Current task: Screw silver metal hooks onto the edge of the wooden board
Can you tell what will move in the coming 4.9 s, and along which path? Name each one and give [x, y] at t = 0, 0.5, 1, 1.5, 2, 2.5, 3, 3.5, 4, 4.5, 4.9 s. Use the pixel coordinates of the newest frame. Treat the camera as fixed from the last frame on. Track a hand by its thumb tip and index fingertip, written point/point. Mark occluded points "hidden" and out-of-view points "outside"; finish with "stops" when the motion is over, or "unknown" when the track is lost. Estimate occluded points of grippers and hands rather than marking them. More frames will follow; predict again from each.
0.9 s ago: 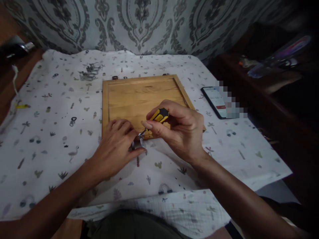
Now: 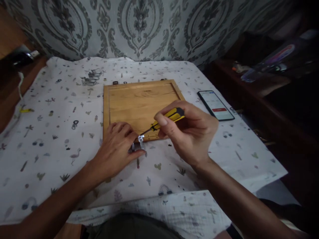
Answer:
yellow and black screwdriver: [156, 125] [156, 127] [152, 126] [150, 125] [150, 124] [162, 119] [152, 127] [152, 124] [161, 120] stops
right hand: [149, 115]/[157, 122] [148, 118]/[157, 124] [142, 126]/[147, 122] [141, 131]/[151, 128] [136, 127]/[158, 129] [161, 109]/[175, 121] [146, 121]/[161, 127] [140, 122]/[162, 128] [160, 107]/[175, 120] [164, 107]/[174, 117] [167, 108]/[175, 118]

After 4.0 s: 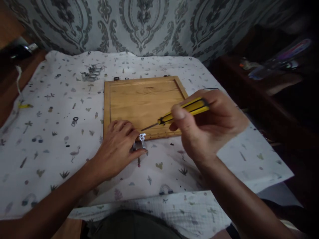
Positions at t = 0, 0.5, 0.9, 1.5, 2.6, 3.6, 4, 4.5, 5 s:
yellow and black screwdriver: [165, 119] [167, 118] [168, 119] [170, 120] [170, 113] [176, 117] [174, 118] [173, 121] [167, 126]
left hand: [144, 148]/[138, 139] [145, 148]/[139, 140] [145, 148]/[138, 140] [144, 141]/[133, 134] [107, 111]/[108, 110] [138, 151]/[131, 138] [139, 152]/[132, 138] [148, 150]/[140, 137] [147, 148]/[138, 139]
right hand: [164, 104]/[180, 119] [169, 104]/[179, 115] [171, 106]/[179, 117] [174, 106]/[182, 116] [185, 96]/[177, 102] [191, 98]/[183, 109] [189, 100]/[182, 110] [181, 106]/[181, 116] [171, 116]/[173, 121]

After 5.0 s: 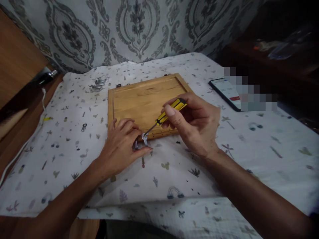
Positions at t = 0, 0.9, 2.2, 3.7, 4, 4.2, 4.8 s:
yellow and black screwdriver: [161, 119] [149, 115] [187, 139] outside [143, 230] [181, 176] [182, 106]
left hand: [151, 148]/[142, 140] [149, 147]/[144, 138] [136, 138]/[131, 130] unknown
right hand: [161, 107]/[168, 114] [133, 118]/[153, 120] [208, 127]/[201, 129] outside/[126, 231] [135, 218]/[147, 210] [187, 151]/[180, 156] [188, 82]/[185, 96]

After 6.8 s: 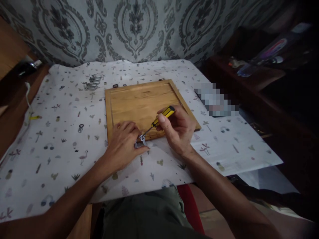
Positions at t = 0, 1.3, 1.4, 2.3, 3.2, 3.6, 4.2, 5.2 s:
yellow and black screwdriver: [156, 123] [147, 124] [147, 124] [161, 117] [134, 157] [92, 149] [98, 127] [96, 131]
left hand: [148, 146]/[141, 139] [147, 145]/[142, 137] [147, 145]/[143, 136] [147, 146]/[140, 140] [127, 163]/[133, 161] [94, 157]/[94, 161] [106, 137]/[104, 133] [139, 148]/[134, 139]
right hand: [158, 115]/[159, 119] [136, 130]/[151, 129] [134, 127]/[152, 128] [156, 108]/[171, 124] [131, 157]/[136, 152] [106, 189]/[106, 165] unknown

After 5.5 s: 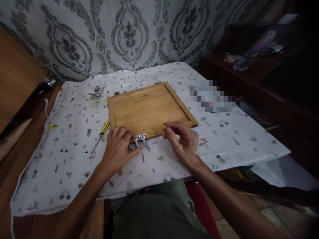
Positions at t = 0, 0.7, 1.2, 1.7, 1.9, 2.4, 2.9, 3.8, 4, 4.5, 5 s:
silver metal hook: hidden hidden hidden hidden hidden hidden [94, 101] [156, 167] [164, 143] [153, 135] [152, 136]
left hand: [141, 147]/[134, 140] [101, 125]/[102, 122] unknown
right hand: [167, 128]/[162, 126] [166, 128]/[162, 126] [167, 124]/[164, 123] [168, 123]/[167, 122] [168, 123]/[167, 122] [167, 121]/[167, 120] [164, 120]/[166, 120] [164, 182]/[157, 179] [167, 150]/[165, 157] [154, 138]/[154, 145] [152, 140]/[152, 147]

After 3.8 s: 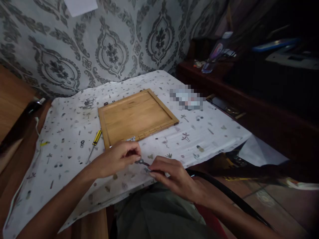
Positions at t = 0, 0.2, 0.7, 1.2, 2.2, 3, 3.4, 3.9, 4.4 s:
silver metal hook: [144, 163] [149, 142] [142, 137] [141, 138] stops
left hand: [139, 157]/[138, 161] [138, 134]/[137, 137] [129, 129]/[134, 131] [129, 132]/[137, 136] [129, 134]/[138, 139] [143, 144]/[136, 141] [141, 140]/[137, 141] stops
right hand: [151, 174]/[147, 174] [151, 147]/[152, 154] [142, 140]/[144, 146] [141, 142]/[143, 148] [142, 143]/[143, 151] stops

